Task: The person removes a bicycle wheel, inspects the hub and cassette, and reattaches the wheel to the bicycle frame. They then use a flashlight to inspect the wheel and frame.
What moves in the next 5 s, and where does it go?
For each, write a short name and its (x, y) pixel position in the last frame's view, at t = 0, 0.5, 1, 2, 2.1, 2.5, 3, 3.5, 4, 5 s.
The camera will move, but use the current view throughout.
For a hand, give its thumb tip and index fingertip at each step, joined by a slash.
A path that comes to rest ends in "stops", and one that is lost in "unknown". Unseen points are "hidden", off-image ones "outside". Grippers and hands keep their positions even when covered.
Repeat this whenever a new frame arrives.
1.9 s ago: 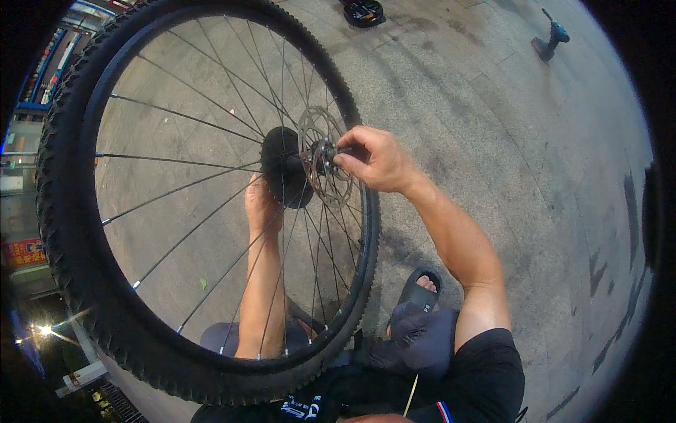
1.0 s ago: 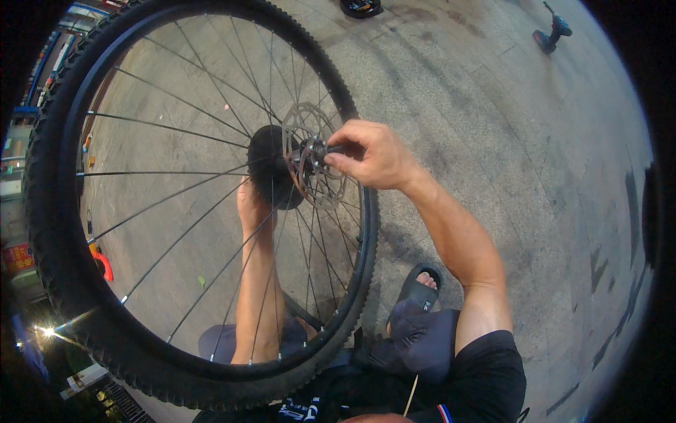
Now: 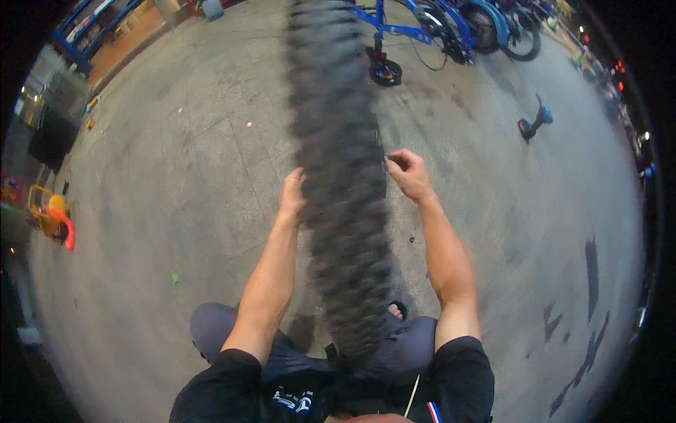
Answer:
black bicycle wheel with cassette and disc rotor: (340, 174) (396, 174) (403, 167) (412, 171) (411, 170) (412, 172) (398, 165) (385, 167) (359, 159) (472, 191)
left hand: (302, 165)/(311, 174) (342, 173)/(346, 177) (344, 173)/(349, 176) (347, 181)/(347, 170) (348, 179)/(348, 167) (349, 173)/(348, 171) (343, 165)/(344, 164) (335, 162)/(338, 162) (351, 167)/(352, 169) (364, 218)/(365, 215)
right hand: (386, 162)/(386, 159) (424, 175)/(424, 170) (443, 172)/(444, 165) (454, 186)/(462, 177) (454, 185)/(460, 175) (457, 189)/(462, 179) (416, 171)/(419, 171) (407, 165)/(409, 158) (496, 287)/(532, 199) (574, 269)/(593, 244)

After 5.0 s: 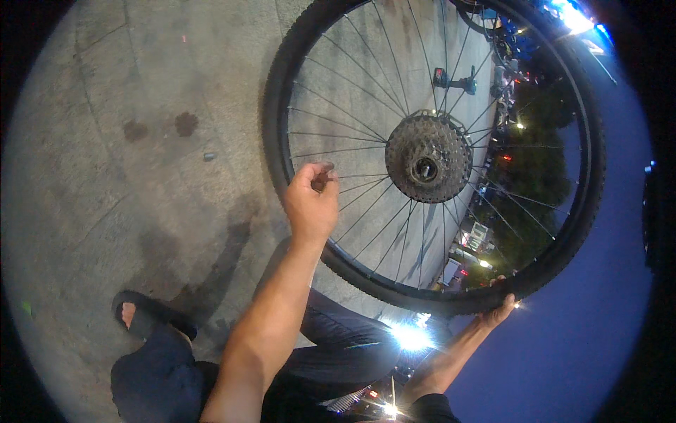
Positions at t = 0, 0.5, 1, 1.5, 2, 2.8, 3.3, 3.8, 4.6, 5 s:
black bicycle wheel with cassette and disc rotor: (429, 157) (432, 162) (437, 165) (443, 167) (434, 163) (432, 157) stops
left hand: (333, 176)/(328, 167) (360, 184)/(355, 175) (374, 202)/(370, 189) (390, 216)/(386, 204) (391, 214)/(386, 202) (387, 206)/(383, 194) (381, 201)/(377, 190) (412, 186)/(404, 168) (411, 184)/(405, 175) (413, 186)/(407, 175)
right hand: (509, 297)/(515, 277) (510, 298)/(516, 275) (514, 297)/(518, 275) (515, 298)/(514, 275) (516, 302)/(519, 279) (516, 304)/(521, 281) (515, 306)/(518, 280) (515, 312)/(522, 287) stops

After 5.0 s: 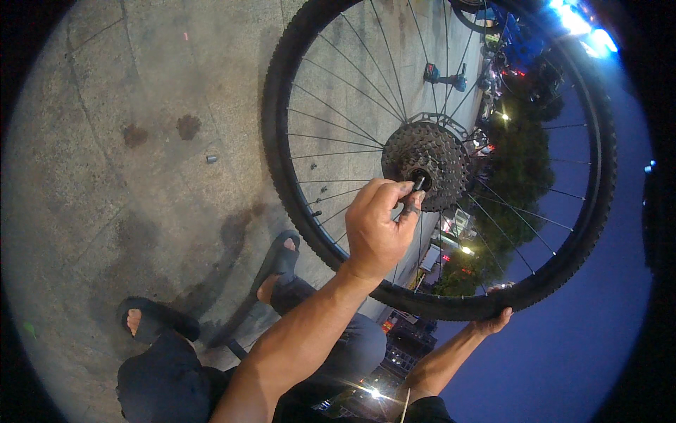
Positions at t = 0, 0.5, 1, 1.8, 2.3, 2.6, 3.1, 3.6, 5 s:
black bicycle wheel with cassette and disc rotor: (427, 164) (428, 164) (428, 164) (427, 163) (427, 163) (427, 163) (428, 164) (425, 164) (407, 147)
left hand: (414, 196)/(409, 187) (413, 196)/(411, 181) (415, 199)/(410, 187) (416, 199)/(409, 188) (417, 194)/(410, 186) (418, 195)/(410, 186) (416, 197)/(411, 185) (414, 197)/(408, 187) (356, 178)/(349, 170)

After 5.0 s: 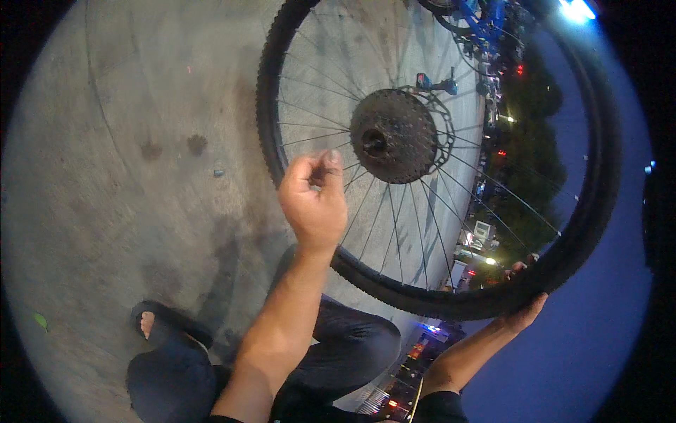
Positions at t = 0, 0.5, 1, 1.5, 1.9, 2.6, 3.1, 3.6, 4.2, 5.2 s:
black bicycle wheel with cassette and disc rotor: (401, 137) (544, 243) (413, 124) (397, 100) (404, 102) (432, 110) (436, 114) (434, 112) (439, 112) (442, 117)
right hand: (544, 294)/(539, 257) (553, 314)/(578, 228) (394, 76)/(374, 74) (381, 109)/(378, 87) (383, 98)/(386, 80) (389, 102)/(393, 81) (390, 101)/(394, 81) (388, 100)/(389, 81) stops

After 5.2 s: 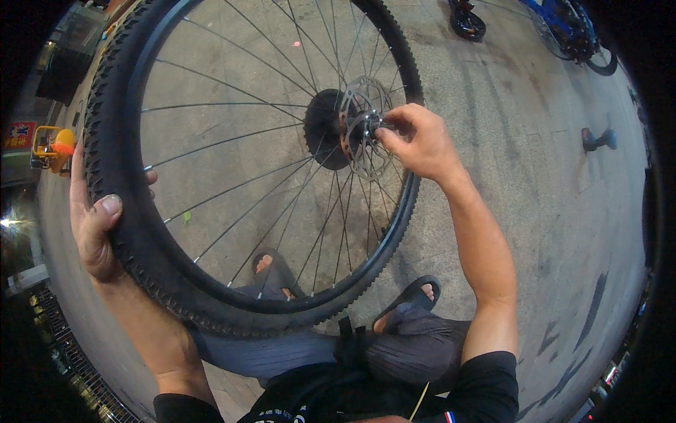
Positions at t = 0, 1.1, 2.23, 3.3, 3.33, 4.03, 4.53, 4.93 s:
black bicycle wheel with cassette and disc rotor: (334, 129) (335, 129) (345, 122) (340, 121) (341, 123) (340, 120) (370, 118) (386, 109)
left hand: (114, 203)/(98, 137) (117, 201)/(101, 136) (312, 121)/(314, 128) (304, 116)/(313, 123) (305, 116)/(314, 123) (304, 115)/(307, 125) (333, 102)/(335, 110) (374, 89)/(374, 97)
right hand: (386, 134)/(387, 118) (381, 134)/(387, 123) (394, 126)/(398, 127) (396, 137)/(398, 122) (396, 138)/(399, 123) (392, 131)/(396, 121) (320, 376)/(455, 161) (345, 356)/(571, 187)

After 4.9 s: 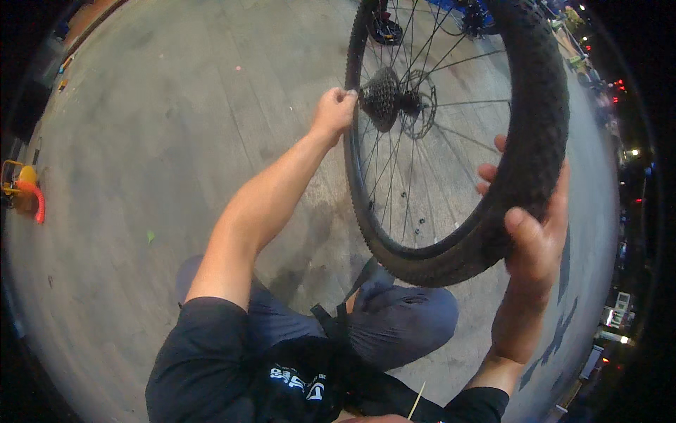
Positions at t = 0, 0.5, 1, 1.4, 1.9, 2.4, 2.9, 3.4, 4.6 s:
black bicycle wheel with cassette and disc rotor: (404, 104) (372, 120) (316, 107) (327, 110) (360, 136) (348, 142) (335, 138) (331, 139) (334, 146)
left hand: (352, 92)/(351, 100) (317, 92)/(315, 103) (273, 96)/(266, 105) (282, 119)/(281, 111) (292, 142)/(292, 129) (249, 150)/(250, 137) (226, 189)/(226, 171) (285, 145)/(286, 122) (320, 119)/(330, 96)
right hand: (516, 208)/(541, 129) (531, 238)/(542, 163) (499, 163)/(485, 121) (494, 173)/(487, 142) (503, 184)/(486, 175) (481, 186)/(467, 181) (470, 181)/(459, 178) (470, 177)/(461, 176) (471, 177)/(470, 178)

